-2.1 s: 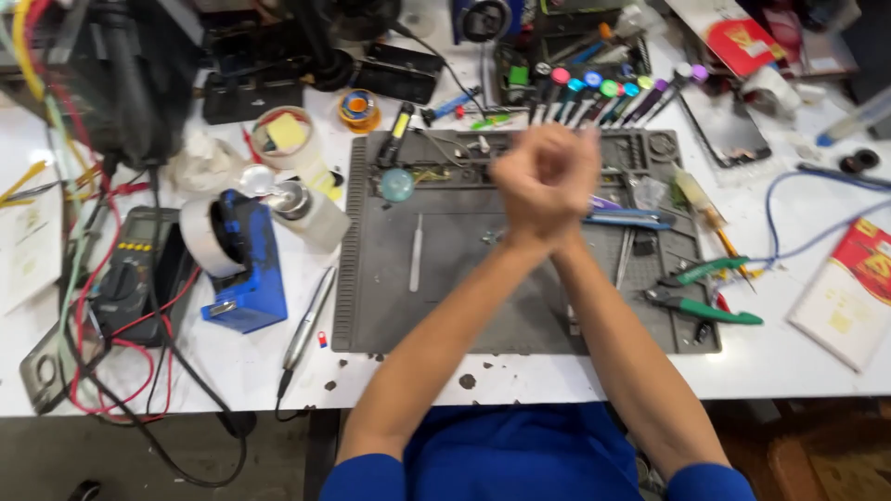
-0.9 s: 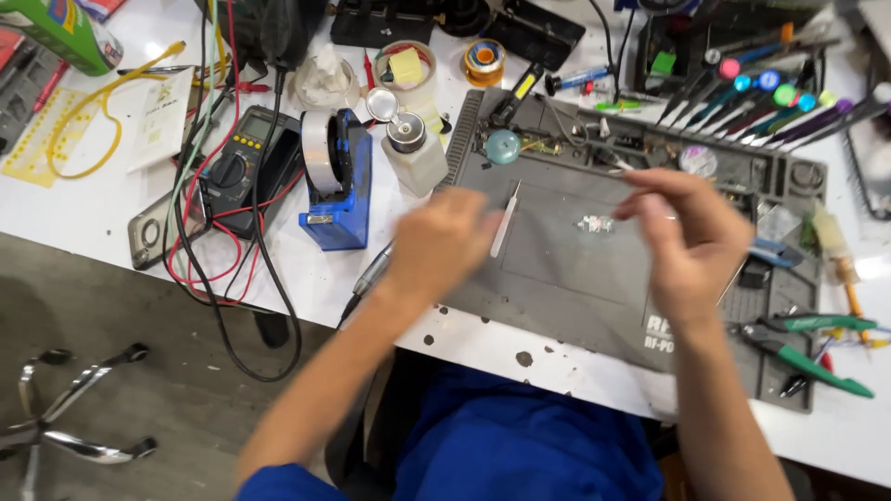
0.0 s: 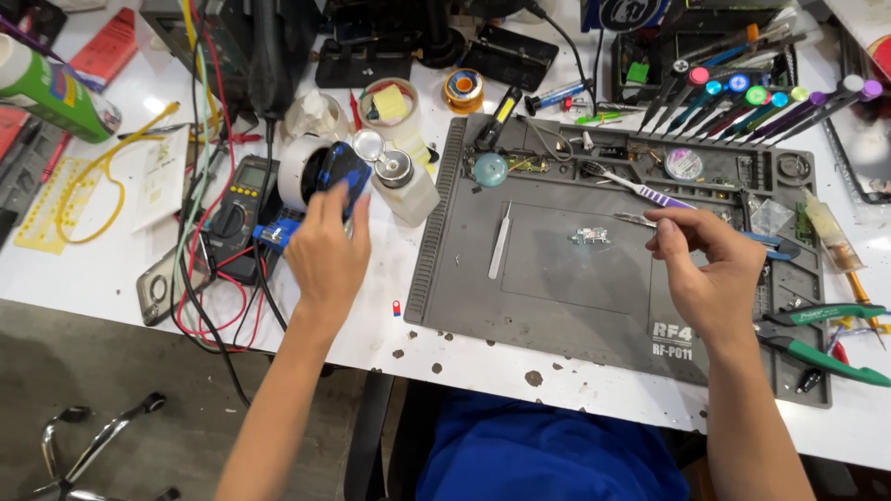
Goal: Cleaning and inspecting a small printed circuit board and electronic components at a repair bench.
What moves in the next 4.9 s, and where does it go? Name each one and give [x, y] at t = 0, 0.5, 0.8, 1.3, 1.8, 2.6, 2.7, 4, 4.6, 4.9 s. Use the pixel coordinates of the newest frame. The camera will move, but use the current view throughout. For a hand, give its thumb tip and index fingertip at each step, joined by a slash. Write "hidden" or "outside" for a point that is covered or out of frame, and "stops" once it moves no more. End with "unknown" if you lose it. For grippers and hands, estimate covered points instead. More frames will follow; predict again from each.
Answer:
blue tape dispenser: [309, 195] [310, 205] [322, 209] stops
silver rotary grinder pen: [350, 258] [331, 256] stops
small printed circuit board: [590, 237] [590, 237] [590, 237] [590, 210] [579, 211] [581, 222] stops
blue-handled utility knife: [703, 232] [703, 232] [698, 230] [709, 248] [670, 254] [717, 280] [723, 275] [714, 264] [697, 255] [697, 255]
left hand: [363, 199]/[345, 186] [435, 186]/[404, 156] [559, 239]/[560, 220] [596, 216]/[575, 227] [578, 226]/[575, 225] [581, 233]/[573, 237] [581, 234]/[572, 240] [570, 230]/[577, 234] stops
right hand: [666, 221]/[651, 218] [689, 213]/[674, 209] [667, 226]/[669, 206] [667, 236]/[647, 212] [645, 242]/[622, 215] [617, 237]/[606, 221] [621, 234]/[612, 219] [602, 225]/[604, 224] [600, 227]/[595, 224] [599, 228]/[592, 224]

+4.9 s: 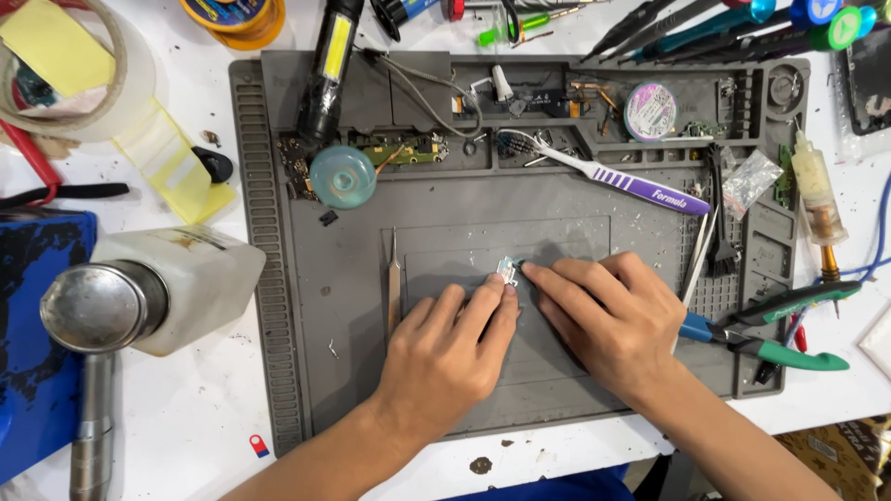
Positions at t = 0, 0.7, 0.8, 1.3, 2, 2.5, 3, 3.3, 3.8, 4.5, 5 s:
blue-handled utility knife: [689, 324] [701, 324] [697, 318] [697, 326] [717, 278] [710, 281] [720, 285] [715, 275] [710, 282] [720, 278] [717, 274]
left hand: [499, 293]/[506, 296] [497, 297]/[506, 297] [494, 296]/[505, 298] [505, 294]/[502, 303] [504, 298]/[501, 300] [498, 303]/[504, 300] [491, 315]/[504, 303] [495, 309]/[503, 302] [481, 310]/[505, 300] [484, 308]/[503, 304] [486, 304]/[502, 304]
right hand: [540, 281]/[528, 268] [534, 269]/[541, 267] [527, 274]/[534, 274] [528, 270]/[531, 263] [527, 272]/[539, 268] [527, 268]/[559, 275] [524, 271]/[544, 272] [528, 265]/[540, 265] [526, 274]/[536, 272] [529, 268]/[547, 272] [529, 263]/[543, 266]

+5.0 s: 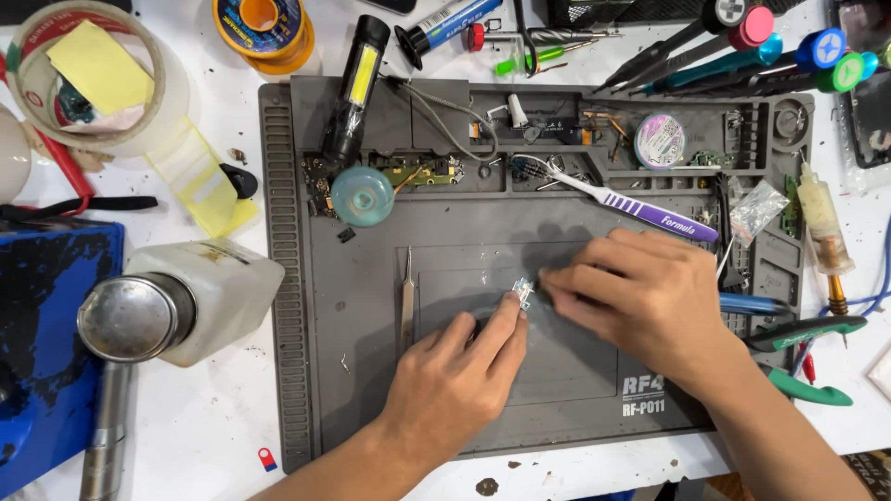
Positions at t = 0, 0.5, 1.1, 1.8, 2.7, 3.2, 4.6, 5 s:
right hand: [541, 284]/[555, 287] [540, 289]/[552, 292] [537, 291]/[549, 293] [535, 285]/[545, 285] [538, 285]/[557, 291] [535, 273]/[553, 282] [524, 287]/[548, 294] [525, 291]/[536, 289]

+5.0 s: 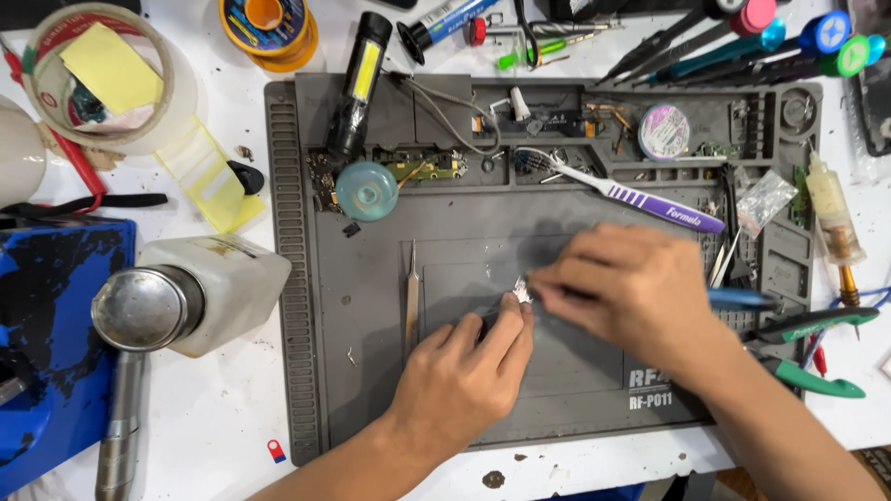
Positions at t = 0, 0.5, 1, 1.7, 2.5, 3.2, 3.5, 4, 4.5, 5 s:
blue-handled utility knife: [718, 298] [730, 293] [720, 301] [742, 277] [719, 294] [733, 283] [733, 283] [733, 293] [709, 307] [733, 318]
left hand: [504, 324]/[517, 317] [504, 319]/[521, 314] [504, 323]/[521, 313] [507, 324]/[522, 312] [507, 323]/[522, 313] [502, 322]/[523, 314] [503, 324]/[525, 315] [503, 321]/[525, 314] [498, 304]/[503, 296] [478, 297]/[504, 286]
right hand: [526, 285]/[537, 283] [533, 280]/[546, 280] [536, 283]/[543, 281] [546, 267]/[550, 267] [538, 279]/[550, 280] [536, 279]/[558, 286] [539, 272]/[560, 274] [558, 277]/[562, 266] [545, 263]/[565, 268] [564, 273]/[567, 286]

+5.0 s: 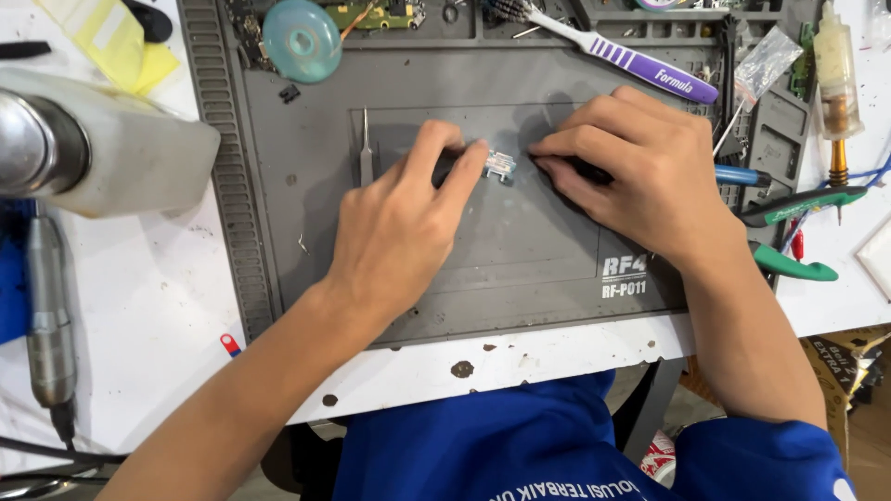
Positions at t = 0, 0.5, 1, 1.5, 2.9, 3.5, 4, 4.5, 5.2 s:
small printed circuit board: [498, 166] [480, 170] [476, 174] [474, 171] [471, 170] [475, 168] stops
blue-handled utility knife: [724, 174] [690, 170] [674, 156] [677, 150] [676, 148] [688, 143] [694, 137] stops
left hand: [445, 170]/[473, 155] [462, 152]/[465, 149] [474, 152]/[453, 165] [477, 152]/[451, 164] [475, 150]/[448, 167] [470, 156]/[472, 143] stops
right hand: [542, 141]/[544, 154] [512, 180]/[517, 169] [519, 176]/[502, 180] [503, 188]/[514, 179] [510, 180]/[510, 172] [527, 178]/[509, 172] stops

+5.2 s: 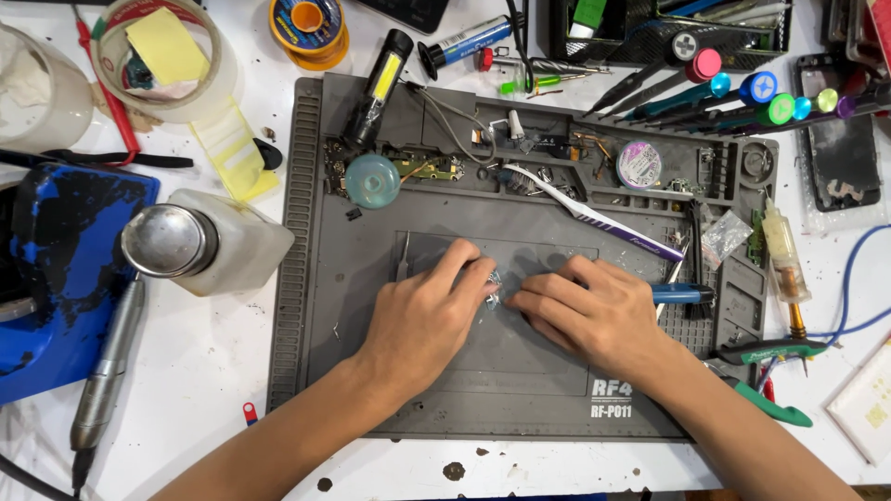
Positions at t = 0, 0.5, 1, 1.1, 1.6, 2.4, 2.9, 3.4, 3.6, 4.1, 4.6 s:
left hand: [485, 282]/[489, 268] [483, 280]/[487, 270] [484, 281]/[486, 272] [485, 281]/[486, 272] [481, 280]/[486, 272] [480, 278]/[480, 275] [478, 279]/[475, 277] [478, 276]/[474, 279] [479, 278]/[474, 280] [474, 275]/[470, 278] [463, 275]/[471, 277]

